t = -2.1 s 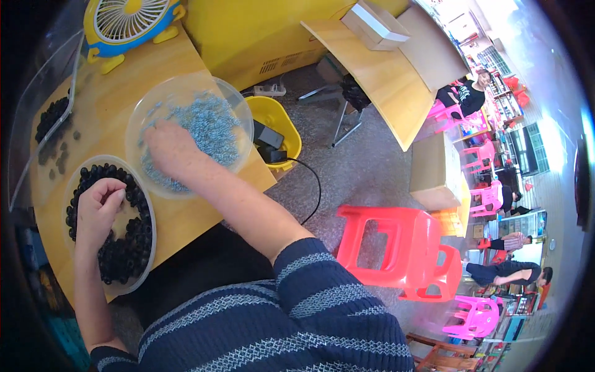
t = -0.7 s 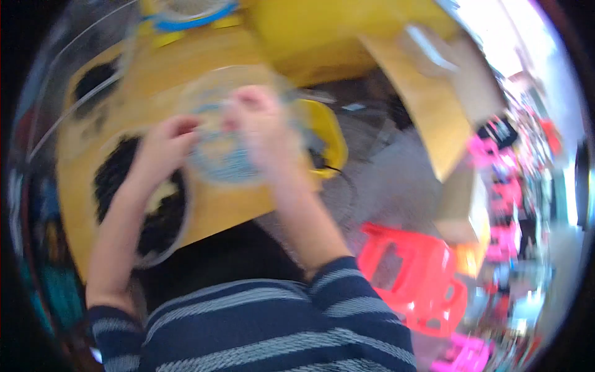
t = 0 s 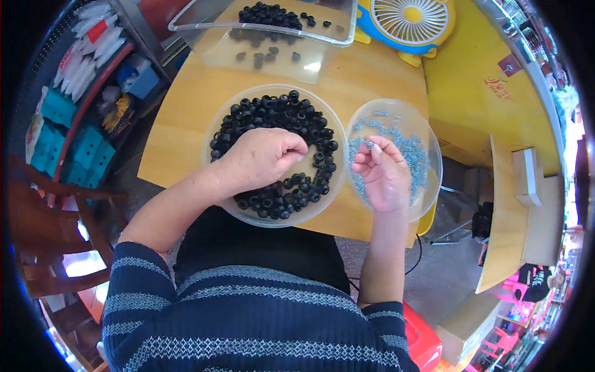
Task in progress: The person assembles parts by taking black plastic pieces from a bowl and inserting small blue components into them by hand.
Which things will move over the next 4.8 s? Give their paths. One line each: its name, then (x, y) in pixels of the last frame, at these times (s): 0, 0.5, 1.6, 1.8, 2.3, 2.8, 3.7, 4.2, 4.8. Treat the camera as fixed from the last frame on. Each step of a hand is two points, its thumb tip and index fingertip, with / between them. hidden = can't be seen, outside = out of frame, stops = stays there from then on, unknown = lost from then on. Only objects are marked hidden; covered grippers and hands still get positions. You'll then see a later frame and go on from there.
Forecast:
black plastic bead: hidden hidden hidden hidden hidden hidden hidden (287, 155) (290, 168)
small blue spring: (369, 145) (374, 154) (389, 155) (369, 151) hidden hidden hidden (316, 156) (295, 167)
left hand: (300, 154)/(303, 149) (367, 157)/(368, 152) (373, 140)/(371, 147) (373, 147)/(369, 151) (312, 161)/(319, 153) (321, 167)/(324, 160) (313, 156)/(317, 148) (279, 147)/(294, 140) (285, 159)/(291, 153)
right hand: (382, 145)/(376, 138) (387, 149)/(384, 144) (398, 156)/(401, 151) (382, 155)/(383, 147) (375, 149)/(375, 144) (369, 150)/(369, 145) (360, 150)/(360, 145) (328, 157)/(325, 150) (304, 168)/(304, 163)

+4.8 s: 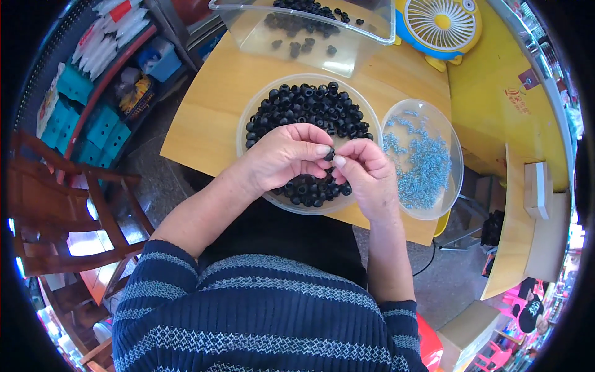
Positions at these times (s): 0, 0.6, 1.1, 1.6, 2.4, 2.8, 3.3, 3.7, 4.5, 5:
black plastic bead: (329, 154) (292, 118) (312, 134) (323, 145) (327, 166) (326, 165) hidden hidden hidden hidden
small black plastic plunger: hidden hidden (338, 133) (330, 145) (333, 167) hidden hidden hidden hidden hidden
left hand: (325, 145)/(330, 140) (284, 110)/(293, 102) (305, 125)/(312, 119) (318, 137)/(324, 131) (323, 152)/(327, 150) (319, 155)/(322, 154) (326, 34)/(330, 30) (326, 66)/(329, 66) (338, 164)/(339, 164) (389, 148)/(386, 143)
right hand: (343, 156)/(343, 150) (334, 154)/(331, 146) (340, 138)/(337, 128) (339, 144)/(335, 137) (339, 163)/(326, 145) (331, 166)/(322, 149) (401, 132)/(390, 118) (411, 161)/(409, 158) (409, 151)/(407, 146) (414, 148)/(413, 142)

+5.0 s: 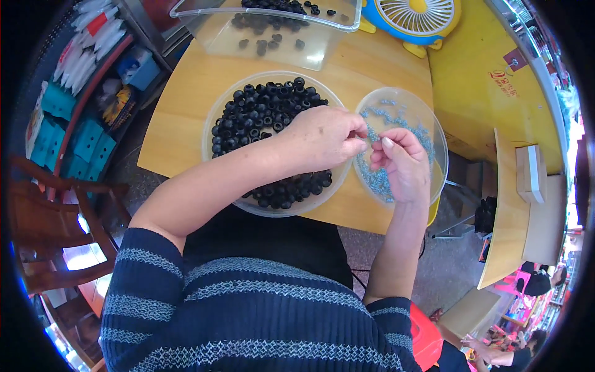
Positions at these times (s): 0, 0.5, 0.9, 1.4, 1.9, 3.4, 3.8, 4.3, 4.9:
black plastic bead: hidden hidden hidden hidden hidden (299, 158) (248, 116) (258, 125) (289, 146)
small blue spring: (377, 139) (372, 140) (356, 143) (346, 142) (353, 142) (303, 150) hidden hidden hidden
left hand: (360, 142)/(358, 137) (308, 161)/(313, 158) (306, 151)/(312, 145) (289, 142)/(291, 140) (303, 142)/(310, 130) (296, 144)/(302, 142) (236, 107)/(249, 101) (247, 115)/(258, 111) (283, 133)/(288, 130)
right hand: (390, 139)/(387, 134) (382, 140)/(383, 136) (364, 142)/(366, 138) (354, 140)/(353, 136) (365, 141)/(364, 138) (307, 147)/(313, 145) (311, 143)/(311, 140) (304, 131)/(302, 125) (302, 142)/(304, 134)

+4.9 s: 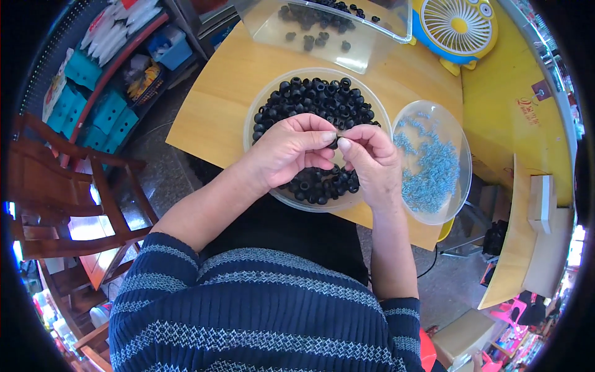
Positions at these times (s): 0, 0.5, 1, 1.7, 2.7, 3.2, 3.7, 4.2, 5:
small black plastic plunger: (338, 138) (347, 146) (346, 150) hidden hidden hidden hidden hidden hidden
left hand: (330, 129)/(334, 127) (337, 137)/(342, 131) (338, 140)/(341, 135) (336, 144)/(336, 142) (329, 134)/(330, 128) (340, 129)/(341, 123) (349, 150)/(349, 146) (327, 117)/(338, 114) (355, 135)/(361, 128)
right hand: (347, 141)/(349, 133) (359, 142)/(356, 138) (356, 148)/(353, 137) (348, 155)/(338, 136) (421, 134)/(417, 127) (416, 128)/(416, 126) (415, 130)/(413, 127) (415, 133)/(413, 129) (396, 136)/(393, 131)

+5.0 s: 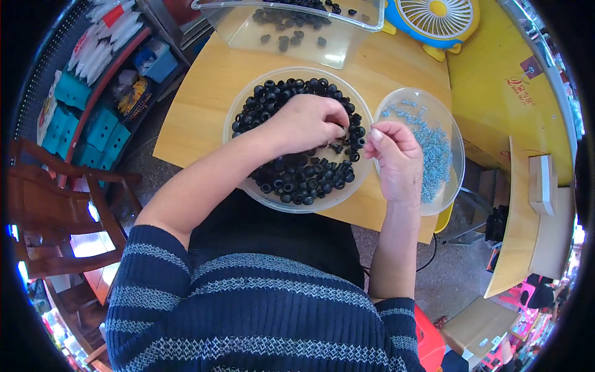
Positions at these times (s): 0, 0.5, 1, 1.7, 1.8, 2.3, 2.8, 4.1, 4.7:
black plastic bead: hidden (307, 133) (325, 145) (275, 106) (278, 109) (287, 118) (311, 136) (319, 145) (317, 144)
small blue spring: (371, 129) (329, 143) (329, 142) hidden hidden hidden hidden hidden hidden
small black plastic plunger: hidden hidden hidden hidden hidden hidden (327, 134) (324, 143) (322, 146)
left hand: (338, 131)/(344, 123) (303, 126)/(318, 117) (322, 134)/(330, 129) (264, 102)/(279, 94) (267, 103)/(281, 95) (278, 112)/(290, 104) (301, 125)/(311, 120) (313, 135)/(318, 130) (310, 135)/(316, 130)
right hand: (380, 128)/(377, 123) (341, 142)/(338, 133) (335, 143)/(338, 134) (333, 137)/(328, 133) (331, 137)/(326, 134) (329, 131)/(327, 128) (341, 129)/(334, 119) (335, 135)/(334, 137) (334, 141)/(333, 136)

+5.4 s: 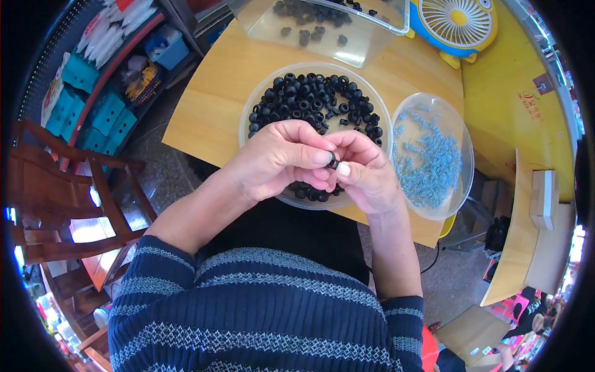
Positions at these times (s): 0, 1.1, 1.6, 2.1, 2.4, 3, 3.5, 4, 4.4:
black plastic bead: (331, 161) (331, 144) (328, 146) (331, 163) (329, 169) hidden hidden hidden hidden
left hand: (323, 148)/(327, 146) (326, 133)/(328, 131) (324, 133)/(325, 132) (327, 147)/(328, 146) (325, 152)/(326, 150) (324, 134)/(325, 134) outside (331, 137)/(332, 130) (354, 122)/(365, 118)
right hand: (344, 163)/(330, 138) (342, 145)/(343, 144) (339, 147)/(343, 143) (352, 157)/(327, 137) (346, 163)/(324, 140) (338, 141)/(324, 129) (432, 133)/(429, 130) (419, 134)/(418, 128) (426, 136)/(426, 127)

